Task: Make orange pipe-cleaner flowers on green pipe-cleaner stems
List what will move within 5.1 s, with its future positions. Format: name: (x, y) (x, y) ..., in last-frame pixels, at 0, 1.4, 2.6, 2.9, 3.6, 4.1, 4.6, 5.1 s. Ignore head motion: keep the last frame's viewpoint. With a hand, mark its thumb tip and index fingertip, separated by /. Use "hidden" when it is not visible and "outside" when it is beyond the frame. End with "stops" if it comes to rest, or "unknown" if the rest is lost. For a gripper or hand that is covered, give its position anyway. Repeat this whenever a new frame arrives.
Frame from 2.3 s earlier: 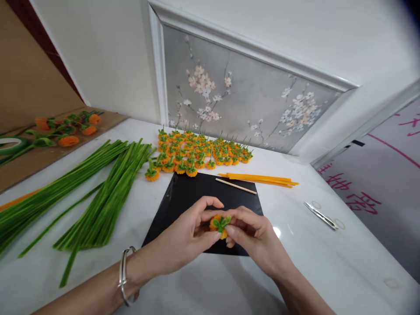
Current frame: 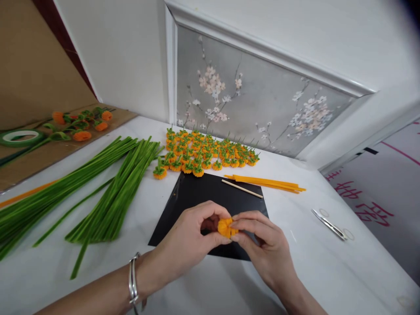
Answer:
left hand: (232, 237)/(233, 226) (232, 230)/(228, 224) (232, 227)/(227, 214) (232, 231)/(227, 218) (229, 235)/(237, 218) (229, 231)/(239, 227) (229, 233)/(237, 215) (220, 230)/(240, 221)
right hand: (235, 230)/(230, 229) (241, 227)/(239, 223) (241, 228)/(241, 222) (240, 230)/(240, 224) (238, 231)/(240, 219) (234, 232)/(233, 221) (236, 231)/(235, 213) (233, 227)/(230, 222)

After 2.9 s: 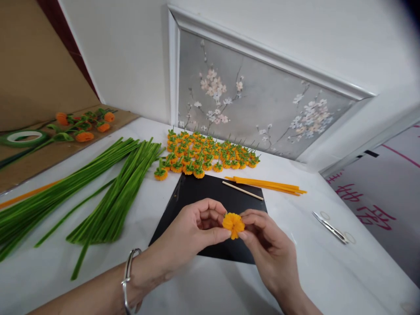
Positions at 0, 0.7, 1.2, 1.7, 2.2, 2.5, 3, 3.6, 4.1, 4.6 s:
orange pipe-cleaner flower with green calyx: (233, 225) (232, 225) (233, 227) (232, 224) (232, 227) (231, 226) (226, 208) (222, 203) (213, 211) (210, 213)
left hand: (233, 233)/(229, 219) (230, 237)/(238, 220) (231, 233)/(240, 229) (230, 235)/(238, 217) (221, 232)/(242, 223) (220, 231)/(239, 222) (226, 216)/(223, 195) (217, 198)/(222, 196) (223, 211)/(225, 210) (213, 204)/(217, 204)
right hand: (241, 232)/(242, 226) (239, 233)/(242, 221) (235, 233)/(235, 222) (238, 232)/(236, 215) (234, 229)/(231, 224) (235, 227)/(232, 216) (237, 217)/(231, 206) (233, 215)/(225, 217) (229, 207)/(223, 210) (222, 198)/(216, 204)

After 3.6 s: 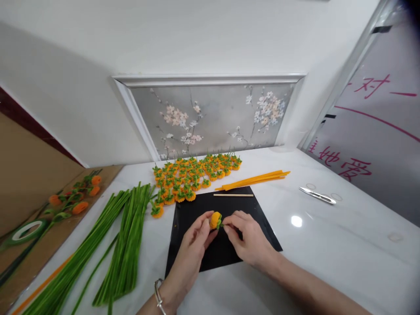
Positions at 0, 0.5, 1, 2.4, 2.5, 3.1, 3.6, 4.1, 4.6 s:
orange pipe-cleaner flower with green calyx: (215, 220) (209, 231) (205, 235) (158, 215) stops
left hand: (208, 219)/(214, 213) (216, 228)/(220, 225) (206, 226)/(210, 224) (187, 220)/(199, 224) (188, 219)/(199, 224) (229, 254)/(232, 261) (232, 255)/(242, 257) (241, 246)/(247, 240) (226, 223)/(224, 229)
right hand: (227, 226)/(222, 231) (221, 221)/(218, 226) (212, 217)/(208, 224) (177, 196)/(175, 197) (186, 194)/(183, 197) (244, 227)/(227, 223) (249, 229)/(231, 229) (245, 228)/(229, 226) (233, 211)/(223, 209)

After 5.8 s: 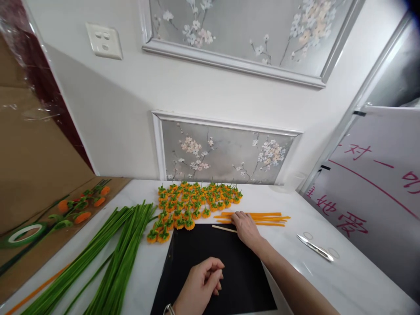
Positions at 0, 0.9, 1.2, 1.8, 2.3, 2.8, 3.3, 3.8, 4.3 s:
orange pipe cleaner: (266, 224) (270, 228) (265, 242) (254, 280) (229, 265) (209, 253) (193, 312) (195, 306) outside
orange pipe cleaner: hidden (274, 235) (276, 252) (256, 284) (232, 269) (211, 256) (274, 306) (215, 255) (215, 257)
left hand: (224, 272)/(226, 271) (225, 271)/(226, 273) (214, 257)/(215, 250) (212, 257)/(212, 257) unknown
right hand: (234, 219)/(232, 222) (234, 222)/(233, 225) (234, 238)/(229, 241) (216, 259)/(212, 265) unknown

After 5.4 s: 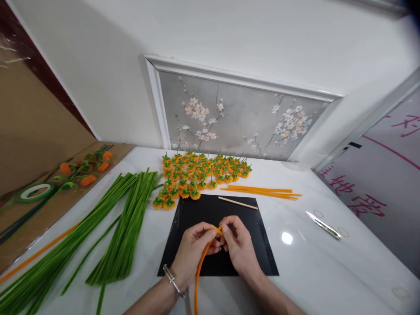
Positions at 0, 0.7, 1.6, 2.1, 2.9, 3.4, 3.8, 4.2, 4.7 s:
orange pipe cleaner: (198, 278) (195, 285) (195, 288) (196, 289) (189, 300) (181, 293) (185, 306) (179, 296) (183, 295)
orange pipe cleaner: (221, 229) (219, 231) (288, 281) (274, 253) (272, 251) (269, 238) (268, 241) (262, 229) (266, 239)
left hand: (222, 229)/(220, 236) (219, 226)/(216, 238) (218, 239)/(219, 242) (223, 234)/(220, 239) (215, 236)/(225, 239) (222, 237)/(220, 255) (218, 238)/(222, 247) (220, 235)/(216, 251) (219, 242)/(220, 250)
right hand: (223, 223)/(222, 229) (224, 232)/(212, 232) (226, 237)/(212, 227) (231, 231)/(220, 233) (229, 232)/(227, 245) (232, 233)/(220, 234) (230, 237)/(227, 248) (227, 235)/(217, 223) (226, 236)/(220, 238)

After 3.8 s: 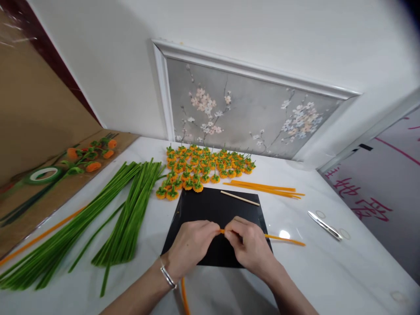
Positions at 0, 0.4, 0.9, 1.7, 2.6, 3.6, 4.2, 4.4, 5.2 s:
orange pipe cleaner: (184, 290) (179, 281) (182, 280) (170, 292) (172, 295) (220, 221) (268, 240) (267, 234) (243, 205)
orange pipe cleaner: (268, 236) (263, 224) (267, 234) (271, 247) (276, 256) (294, 260) (332, 286) (329, 283) (321, 269)
left hand: (218, 230)/(222, 239) (221, 227)/(216, 242) (219, 233)/(220, 242) (215, 223)/(218, 231) (213, 223)/(216, 228) (212, 221)/(215, 225) (213, 222)/(217, 227) (214, 222)/(218, 224) (203, 213)/(208, 202)
right hand: (230, 230)/(227, 240) (227, 228)/(218, 216) (226, 228)/(221, 230) (224, 228)/(216, 222) (228, 233)/(221, 221) (242, 218)/(233, 221) (224, 224)/(220, 218) (224, 222)/(219, 224) (248, 205)/(244, 203)

